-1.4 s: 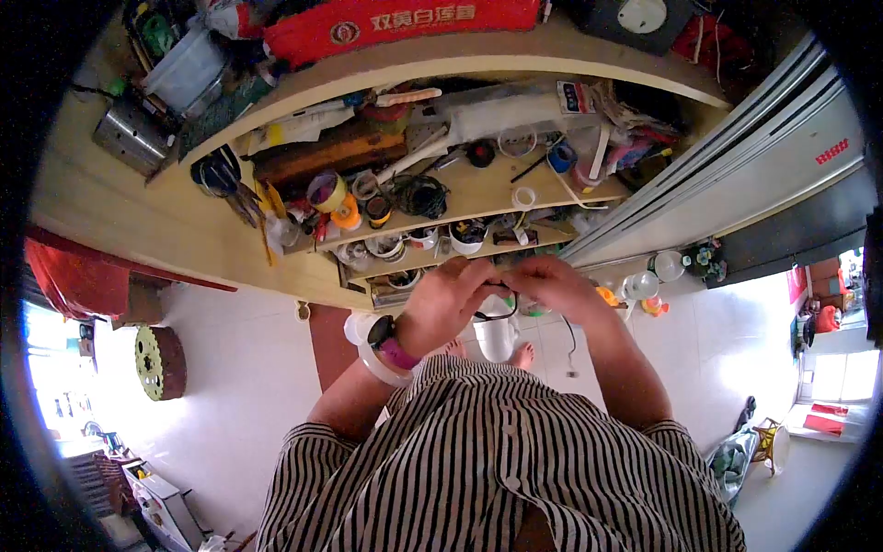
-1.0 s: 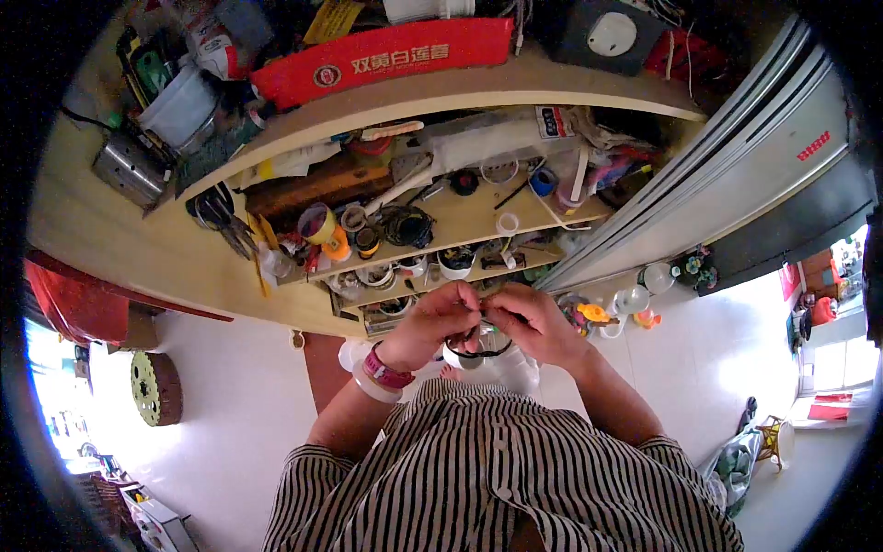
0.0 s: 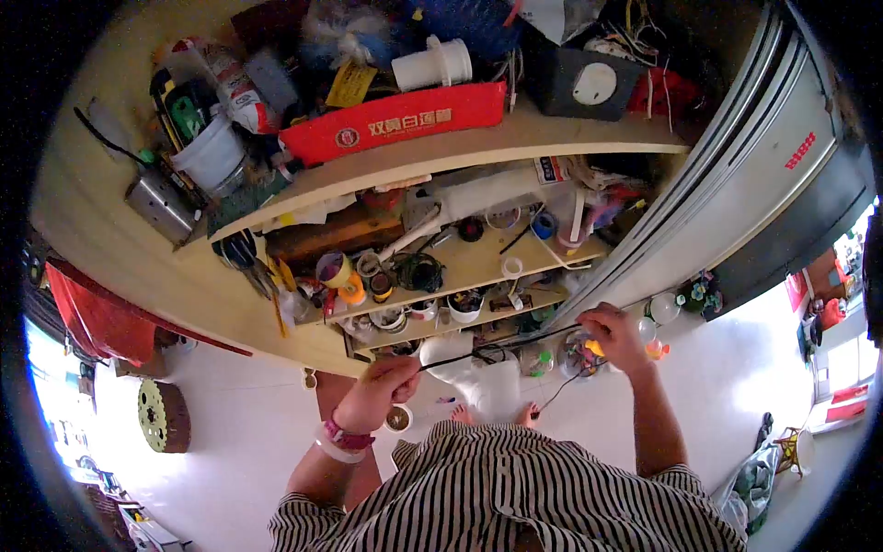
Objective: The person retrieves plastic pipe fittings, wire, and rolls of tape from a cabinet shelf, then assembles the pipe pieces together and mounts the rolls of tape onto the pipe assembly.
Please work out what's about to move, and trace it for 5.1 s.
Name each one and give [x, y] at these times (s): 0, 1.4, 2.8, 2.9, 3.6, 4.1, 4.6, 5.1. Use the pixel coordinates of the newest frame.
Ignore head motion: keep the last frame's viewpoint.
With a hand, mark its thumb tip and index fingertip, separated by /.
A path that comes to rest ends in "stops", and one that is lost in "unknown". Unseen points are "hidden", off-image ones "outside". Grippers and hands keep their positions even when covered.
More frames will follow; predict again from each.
white appliance with black cord: [476, 375] [468, 366] [483, 376] [485, 377] [490, 389] [490, 410] [464, 352] [517, 352]
left hand: [416, 367]/[411, 386] [465, 334]/[465, 329] [465, 335]/[466, 299] [468, 334]/[471, 306] [489, 364]/[488, 324] [499, 387]/[503, 328] [491, 373]/[487, 364] [464, 407]/[466, 405]
right hand: [586, 327]/[580, 322] [521, 351]/[514, 320] [490, 347]/[486, 330] [491, 346]/[490, 332] [509, 320]/[514, 320] [506, 322]/[506, 323] [524, 313]/[521, 318] [564, 296]/[557, 305]

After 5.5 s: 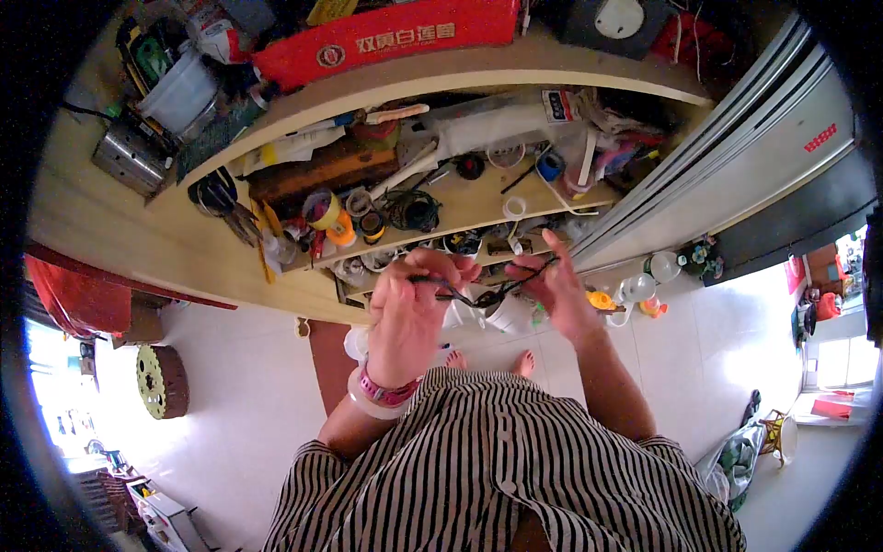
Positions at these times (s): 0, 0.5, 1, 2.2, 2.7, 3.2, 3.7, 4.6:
white appliance with black cord: [499, 312] [491, 330] [551, 325] [542, 202] [500, 176] stops
left hand: [397, 283]/[431, 286] [418, 219]/[456, 239] [554, 205]/[587, 216] [490, 213]/[482, 201] [445, 195]/[438, 180] [485, 216]/[483, 207] [464, 229]/[449, 216] [419, 216]/[408, 210]
right hand: [558, 259]/[541, 242] [537, 301]/[509, 271] [562, 294]/[537, 279] [564, 193]/[545, 192] [517, 188]/[533, 182] [491, 239]/[490, 231] [516, 199]/[517, 198] [472, 232]/[471, 222]

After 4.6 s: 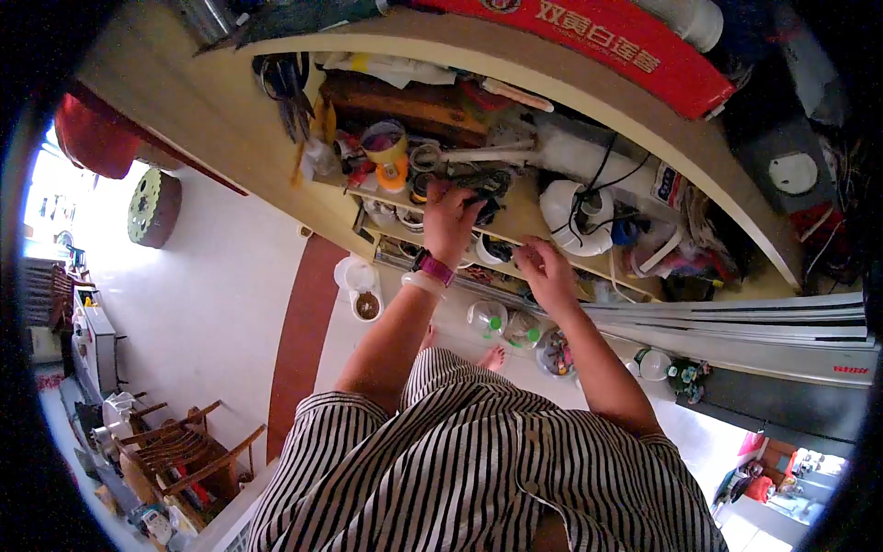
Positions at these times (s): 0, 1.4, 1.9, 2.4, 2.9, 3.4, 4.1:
coil of dark green wire: [479, 193] [368, 166] [345, 185] [413, 286] [424, 293] [506, 249] [545, 316]
left hand: [479, 207]/[471, 196] [342, 294]/[339, 275] [320, 317]/[319, 308] [393, 281]/[401, 251] [400, 288]/[403, 261] [433, 272]/[436, 263] [507, 184]/[503, 176]
right hand: [521, 254]/[525, 243] [372, 177]/[384, 145] [353, 190]/[360, 169] [437, 258]/[424, 247] [452, 284]/[456, 274] [530, 260]/[522, 259] [566, 329]/[559, 319]

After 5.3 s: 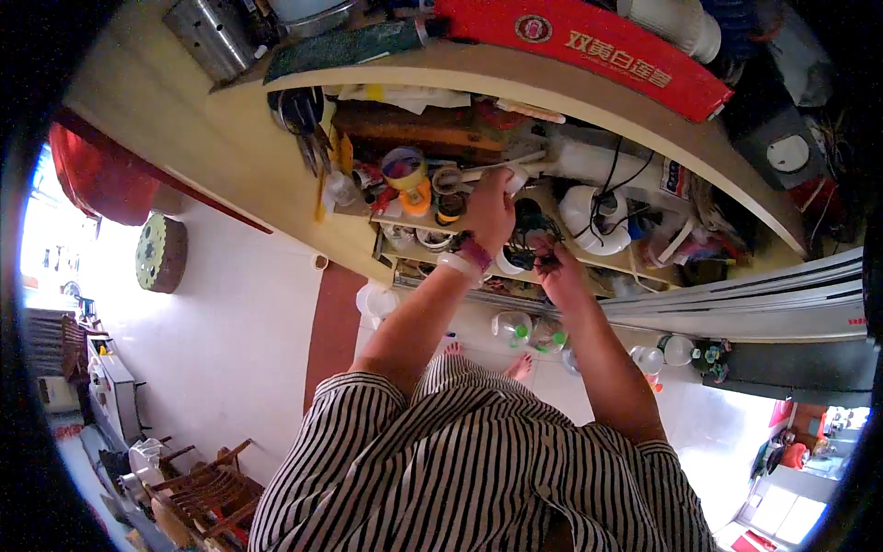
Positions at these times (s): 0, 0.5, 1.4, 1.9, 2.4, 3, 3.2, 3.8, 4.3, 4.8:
coil of dark green wire: [533, 241] [541, 248] [437, 186] [517, 216] [577, 313] [584, 327] [585, 329] [598, 344] [592, 345] [603, 345]
white plastic pipe: [499, 171] [499, 171] [499, 171] [499, 171] [499, 171] [499, 171] [515, 176] [505, 171] [540, 234] [522, 187]
wide yellow tape roll: [404, 167] [404, 167] [403, 164] [508, 229] [563, 301] [566, 323] [567, 323] [581, 339] [579, 332] [588, 337]
translucent white tape roll: [515, 179] [526, 250] [490, 237] [469, 230] [498, 218] [491, 204] stops
left hand: [508, 196]/[514, 178] [523, 272]/[519, 258] [399, 191]/[401, 172] [480, 244]/[467, 233] [508, 234]/[502, 229] [472, 182]/[470, 171] [482, 177]/[479, 163] [472, 195]/[461, 185] [496, 246]/[498, 231] [483, 202]/[484, 190]
right hand: [556, 244]/[549, 237] [528, 279]/[529, 267] [447, 201]/[447, 177] [512, 236]/[509, 226] [568, 316]/[562, 297] [569, 336]/[569, 321] [567, 339]/[569, 322] [572, 359]/[578, 341] [577, 361]/[579, 340] [583, 359]/[589, 343]

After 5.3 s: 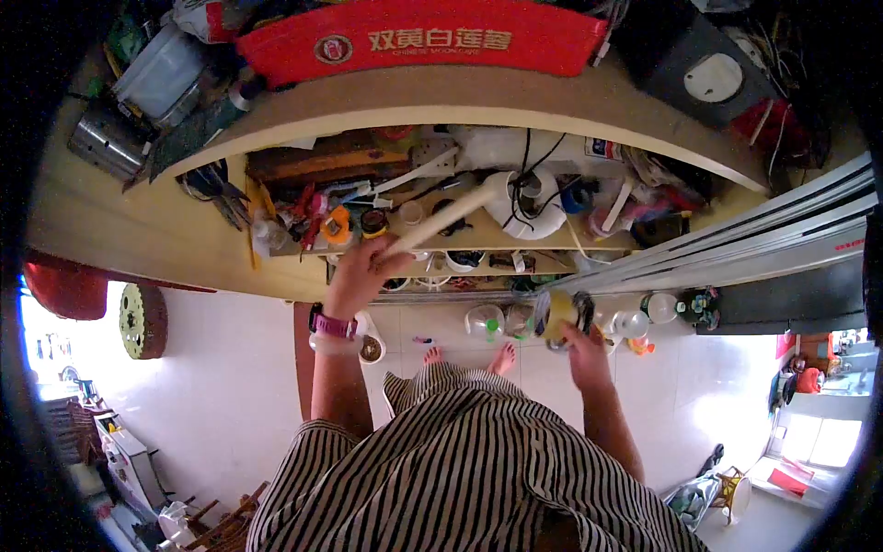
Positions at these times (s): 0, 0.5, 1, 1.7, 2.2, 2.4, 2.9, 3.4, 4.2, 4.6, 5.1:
coil of dark green wire: [579, 316] [541, 264] [508, 251] [454, 323] [422, 337] [384, 337] [322, 368] [324, 345] [357, 338] stops
white plastic pipe: [435, 224] [464, 302] [463, 308] [445, 314] [414, 325] [371, 327] [300, 351] [300, 332] [340, 340] [342, 344] [349, 334]
wide yellow tape roll: [556, 315] [482, 292] [433, 321] [421, 332] [390, 340] [359, 354] [310, 391] [313, 369] [319, 351] stops
beige tape roll: hidden [514, 278] [460, 311] [440, 321] [410, 334] [375, 342] [319, 379] [320, 355] hidden hidden hidden
thin white tape ring: hidden hidden hidden [431, 334] [401, 342] [370, 349] [317, 383] [319, 358] [342, 349] stops
stack of black and yellow tape rolls: [373, 222] [373, 222] [373, 222] [373, 222] [373, 222] [373, 222] [374, 226] [389, 220] [404, 298] [409, 300] [374, 322]
left hand: [404, 258]/[398, 248] [456, 331]/[446, 308] [443, 328]/[441, 304] [440, 347]/[431, 313] [413, 356]/[401, 336] [379, 363]/[364, 349] [325, 389]/[316, 382] [329, 369]/[318, 358] [331, 359]/[322, 357] [340, 363]/[329, 363] [338, 364]/[328, 358]
right hand: [560, 335]/[559, 321] [517, 310]/[534, 279] [495, 311]/[515, 264] [462, 342]/[469, 283] [449, 316]/[456, 273] [448, 291]/[449, 276] [371, 241]/[370, 219] [386, 239]/[390, 223] [396, 314]/[401, 299] [407, 317]/[414, 298] [385, 342]/[382, 309]

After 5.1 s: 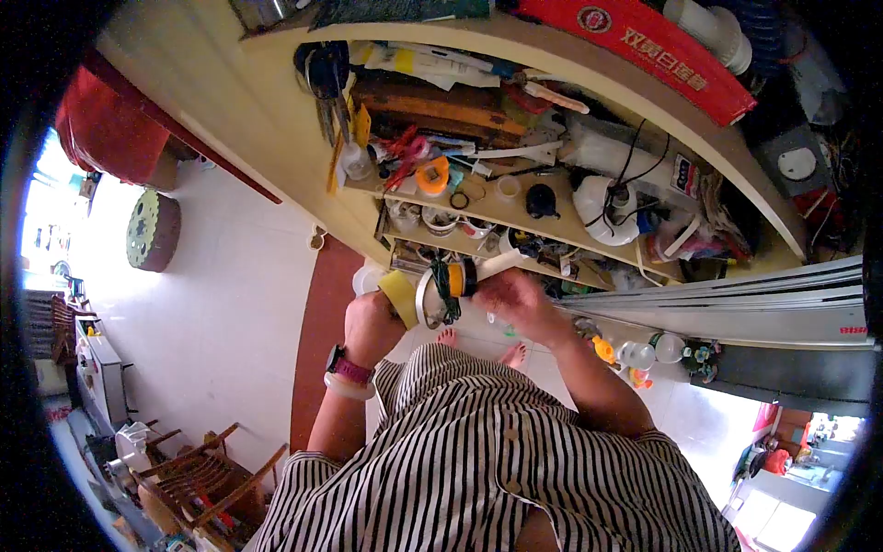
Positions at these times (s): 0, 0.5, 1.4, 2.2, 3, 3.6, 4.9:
coil of dark green wire: [443, 290] [407, 282] [437, 294] [462, 415] [338, 315] [312, 309] [315, 289]
white plastic pipe: [472, 275] [429, 258] [462, 274] [473, 404] [348, 305] [322, 300] [322, 279]
wide yellow tape roll: [399, 298] [369, 301] [393, 307] [422, 424] [311, 328] [291, 326] [290, 307]
beige tape roll: hidden hidden hidden hidden [326, 320] [303, 314] [303, 296]
thin white tape ring: [425, 298] [391, 294] [420, 304] [449, 423] [325, 321] [300, 316] [301, 299]
stack of black and yellow tape rolls: [462, 277] [420, 265] [452, 285] [483, 423] [344, 309] [313, 295] [315, 275]
translucent white tape roll: [508, 188] [509, 191] [472, 276] [495, 400] [366, 297] [332, 286] [336, 266]
orange tape dispenser: [432, 177] [432, 177] [432, 177] [432, 177] [432, 177] [478, 178] [493, 194]
left hand: [411, 311]/[400, 303] [384, 309]/[374, 300] [402, 319]/[395, 307] [416, 436]/[412, 427] [286, 320]/[297, 322] [260, 322]/[271, 332] [261, 301]/[276, 308]
right hand: [484, 297]/[485, 264] [510, 206]/[511, 187] [500, 279]/[506, 248] [514, 394]/[512, 381] [420, 248]/[431, 226] [466, 190]/[485, 166] [420, 196]/[428, 190]

